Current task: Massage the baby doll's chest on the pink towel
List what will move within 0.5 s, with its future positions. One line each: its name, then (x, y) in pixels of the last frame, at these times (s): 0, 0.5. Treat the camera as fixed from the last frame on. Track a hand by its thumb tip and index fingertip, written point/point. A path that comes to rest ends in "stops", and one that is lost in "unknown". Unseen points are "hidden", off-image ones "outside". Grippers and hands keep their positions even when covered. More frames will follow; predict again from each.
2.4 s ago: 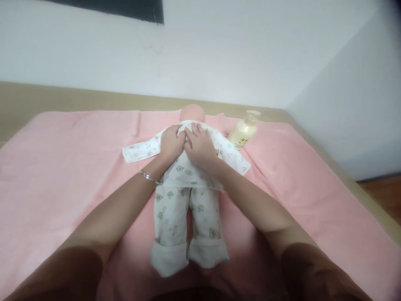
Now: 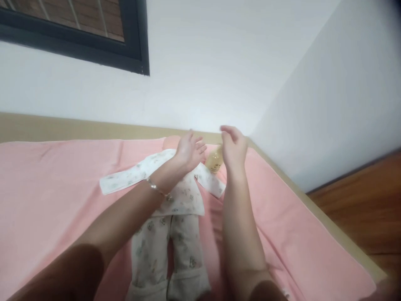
right hand: (228, 133)/(220, 128) (211, 141)/(213, 140)

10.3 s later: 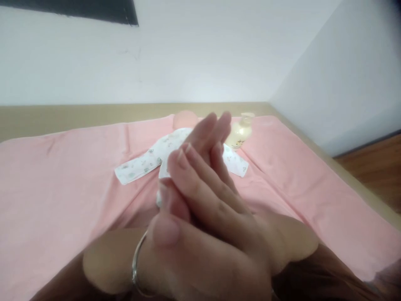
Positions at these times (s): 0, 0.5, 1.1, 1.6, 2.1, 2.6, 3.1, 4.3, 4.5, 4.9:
baby doll in white patterned pajamas: (174, 171) (174, 171) (174, 171) (188, 185) stops

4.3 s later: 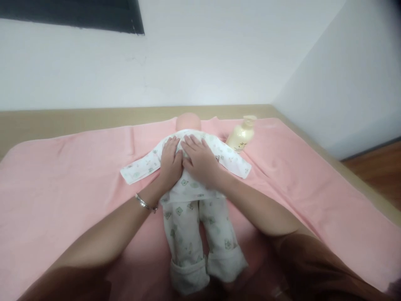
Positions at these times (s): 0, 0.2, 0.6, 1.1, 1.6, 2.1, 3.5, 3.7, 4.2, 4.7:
left hand: (178, 151)/(181, 139) (179, 151)/(181, 140) (178, 150)/(180, 139) (184, 153)/(179, 137) (182, 144)/(180, 135) (187, 154)/(189, 145) (184, 144)/(180, 136) (181, 144)/(179, 135) (188, 155)/(187, 141) (183, 147)/(182, 139)
right hand: (185, 158)/(181, 143) (188, 149)/(190, 135) (184, 162)/(179, 146) (192, 146)/(193, 133) (187, 156)/(190, 142) (192, 147)/(194, 136) (194, 148)/(199, 139) (191, 154)/(196, 141) (193, 148)/(196, 135) (193, 146)/(196, 135)

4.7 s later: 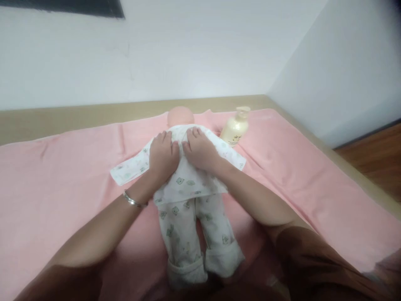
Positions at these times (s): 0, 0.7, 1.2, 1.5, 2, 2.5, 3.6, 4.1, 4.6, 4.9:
left hand: (175, 143)/(174, 135) (176, 143)/(175, 132) (183, 151)/(182, 137) (177, 143)/(177, 134) (176, 141)/(174, 135) (176, 142)/(175, 132) (178, 144)/(178, 133) (179, 143)/(181, 139) (180, 143)/(179, 131) (180, 143)/(177, 130)
right hand: (186, 142)/(188, 131) (182, 149)/(180, 138) (186, 139)/(188, 125) (184, 144)/(190, 131) (185, 142)/(188, 128) (183, 148)/(191, 133) (185, 141)/(188, 137) (187, 141)/(187, 141) (187, 139)/(188, 134) (187, 139)/(188, 131)

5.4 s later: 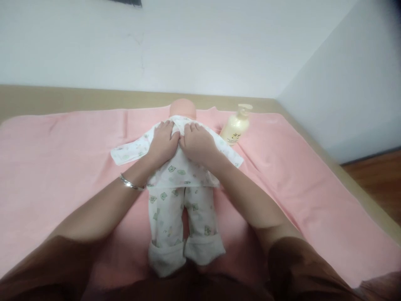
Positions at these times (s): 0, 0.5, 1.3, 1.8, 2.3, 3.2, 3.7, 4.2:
left hand: (176, 132)/(178, 126) (174, 132)/(177, 131) (175, 134)/(181, 135) (173, 132)/(173, 122) (173, 132)/(173, 123) (174, 132)/(174, 123) (173, 132)/(173, 123) (179, 133)/(174, 118)
right hand: (181, 135)/(186, 130) (182, 135)/(186, 134) (182, 134)/(186, 133) (185, 130)/(177, 121) (180, 134)/(176, 126) (184, 133)/(177, 123) (219, 94)/(222, 71) (221, 94)/(220, 106)

